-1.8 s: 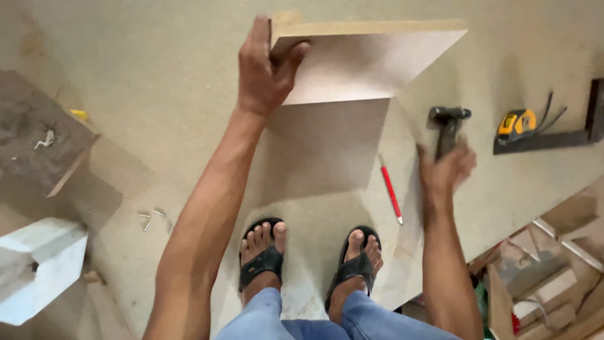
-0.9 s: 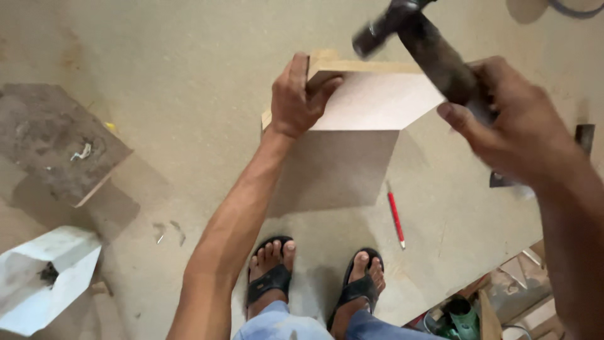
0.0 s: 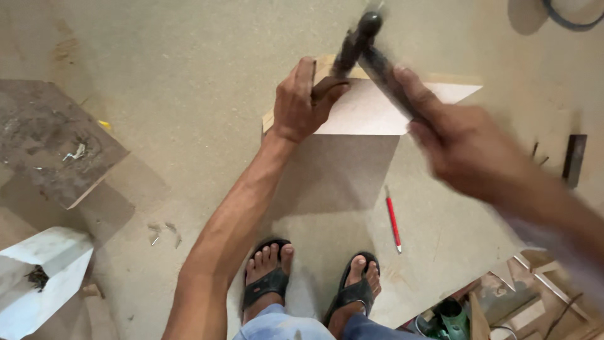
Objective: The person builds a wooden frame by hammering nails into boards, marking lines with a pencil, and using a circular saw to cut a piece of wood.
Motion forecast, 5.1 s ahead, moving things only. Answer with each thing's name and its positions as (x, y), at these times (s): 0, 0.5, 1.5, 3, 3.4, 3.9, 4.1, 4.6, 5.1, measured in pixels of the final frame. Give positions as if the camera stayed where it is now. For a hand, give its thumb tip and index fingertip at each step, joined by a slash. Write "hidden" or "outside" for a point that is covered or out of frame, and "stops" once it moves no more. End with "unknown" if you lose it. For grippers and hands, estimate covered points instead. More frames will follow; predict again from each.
wooden panel with nailed edge strip: (368, 106) (369, 108) (374, 129) (334, 116) stops
ball-peen hammer: (401, 94) (399, 104) (463, 184) (455, 197) stops
left hand: (348, 87)/(319, 74) (351, 94)/(323, 76) (326, 117)/(338, 114) (303, 190)/(303, 158) (289, 167)/(279, 168) (339, 210)/(329, 211) (341, 202)/(338, 185) (319, 172)/(330, 185) (345, 176)/(345, 172)
right hand: (416, 121)/(412, 66) (412, 122)/(410, 65) (452, 198)/(480, 186) (394, 183)/(419, 158) (394, 180)/(398, 183) (359, 192)/(356, 199) (368, 198)/(352, 180) (344, 208)/(321, 177) (357, 199)/(334, 179)

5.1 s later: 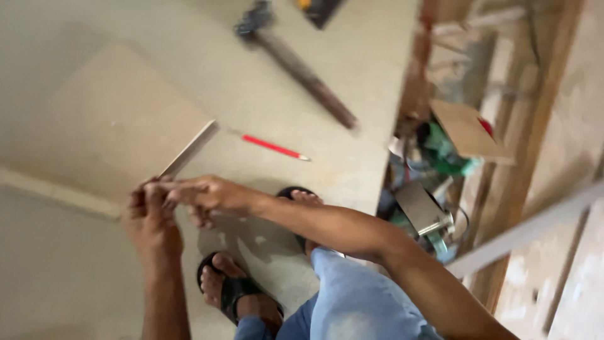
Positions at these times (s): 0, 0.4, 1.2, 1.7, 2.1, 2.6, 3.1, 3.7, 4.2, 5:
thin wooden strip: hidden hidden (384, 141) (350, 155) (368, 156) (380, 166) hidden hidden hidden hidden
short flat wood piece: hidden hidden hidden hidden hidden hidden hidden hidden (450, 67) (178, 101)
left hand: (152, 183)/(156, 176) (264, 114)/(272, 125) (301, 154)/(297, 170) (313, 161)/(310, 170) (296, 170)/(292, 169) (313, 145)/(294, 145) (395, 67)/(385, 40) (402, 68)/(392, 42) (342, 100)/(332, 93) (172, 225)/(176, 234)
right hand: (177, 191)/(160, 188) (270, 172)/(269, 122) (372, 182)/(371, 174) (349, 191)/(349, 188) (365, 202)/(364, 198) (398, 152)/(401, 146) (383, 31)/(385, 35) (366, 66)/(368, 62) (443, 79)/(452, 53) (187, 129)/(197, 95)

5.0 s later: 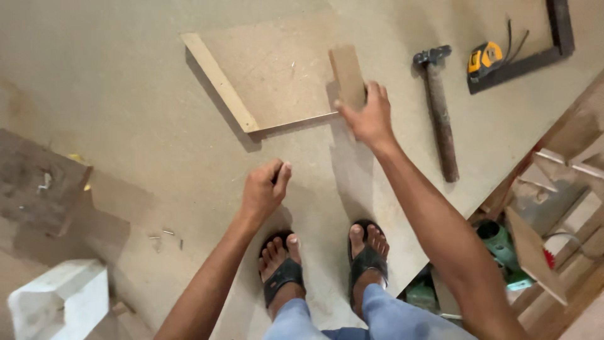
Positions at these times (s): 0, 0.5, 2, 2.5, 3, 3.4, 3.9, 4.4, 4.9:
short flat wood piece: (348, 79) (340, 61) hidden hidden hidden hidden hidden hidden hidden
left hand: (289, 165)/(282, 175) (275, 141)/(268, 128) (250, 144)/(233, 120) (264, 78)/(264, 82) unknown
right hand: (339, 103)/(362, 84) (331, 64)/(346, 60) (492, 194)/(494, 195) (375, 58)/(372, 51) unknown

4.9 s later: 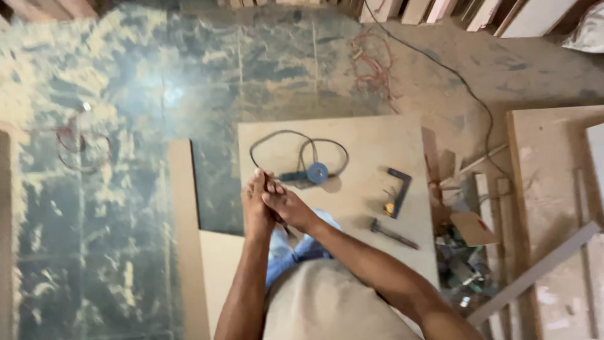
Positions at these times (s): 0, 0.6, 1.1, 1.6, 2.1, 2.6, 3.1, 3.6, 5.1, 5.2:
long wooden plank: hidden (335, 8) (335, 8) (335, 8) outside outside outside outside (416, 152) (419, 156)
left hand: (256, 171)/(272, 176) (282, 37)/(289, 35) outside outside outside outside outside outside (443, 96)/(437, 85) (440, 100)/(438, 90)
right hand: (265, 195)/(266, 201) (303, 35)/(276, 39) outside outside outside outside outside outside (404, 153)/(396, 156) (407, 158)/(400, 161)

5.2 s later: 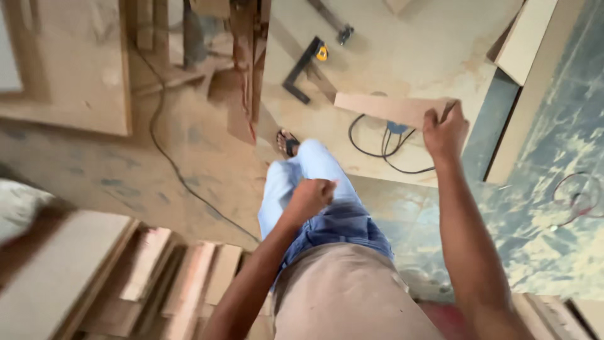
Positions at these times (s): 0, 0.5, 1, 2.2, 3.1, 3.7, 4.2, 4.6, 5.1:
wooden panel with nailed edge strip: (398, 5) (398, 5) (398, 5) outside outside outside outside outside outside
red pencil: hidden outside outside outside outside outside outside (385, 19) outside
long wooden plank: (394, 109) (398, 43) (464, 22) (367, 45) (389, 9) outside (407, 1) (408, 13) (364, 7)
left hand: (336, 184)/(326, 198) (325, 53)/(318, 53) outside outside outside outside outside outside outside
right hand: (431, 110)/(441, 108) (442, 43)/(449, 55) (491, 49)/(478, 64) (345, 22)/(344, 18) outside/(367, 1) outside outside outside/(388, 19) outside

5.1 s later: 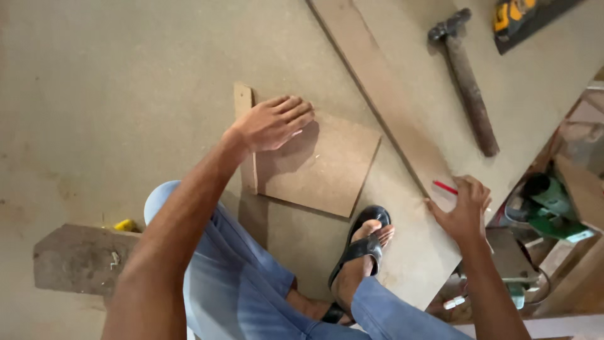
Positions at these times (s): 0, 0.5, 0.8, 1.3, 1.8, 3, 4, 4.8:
wooden panel with nailed edge strip: (307, 159) (321, 177) (313, 169) stops
red pencil: (451, 190) (410, 124) (413, 121) (422, 161) (433, 173) (422, 138) (415, 158) (387, 150)
long wooden plank: (382, 94) (371, 78) (383, 100) (380, 154) (372, 156) (353, 139) (381, 154) (370, 156)
left hand: (298, 130)/(309, 109) (311, 149)/(318, 129) (237, 117)/(233, 101) (255, 118)/(247, 100) (284, 145)/(267, 109) (251, 98)/(247, 119) (287, 149)/(236, 110) (217, 144)/(205, 113)
right hand: (425, 198)/(452, 174) (380, 133)/(415, 106) (385, 143)/(416, 111) (408, 180)/(410, 136) (427, 190)/(422, 150) (404, 164)/(400, 143) (396, 177)/(405, 140) (374, 177)/(376, 138)

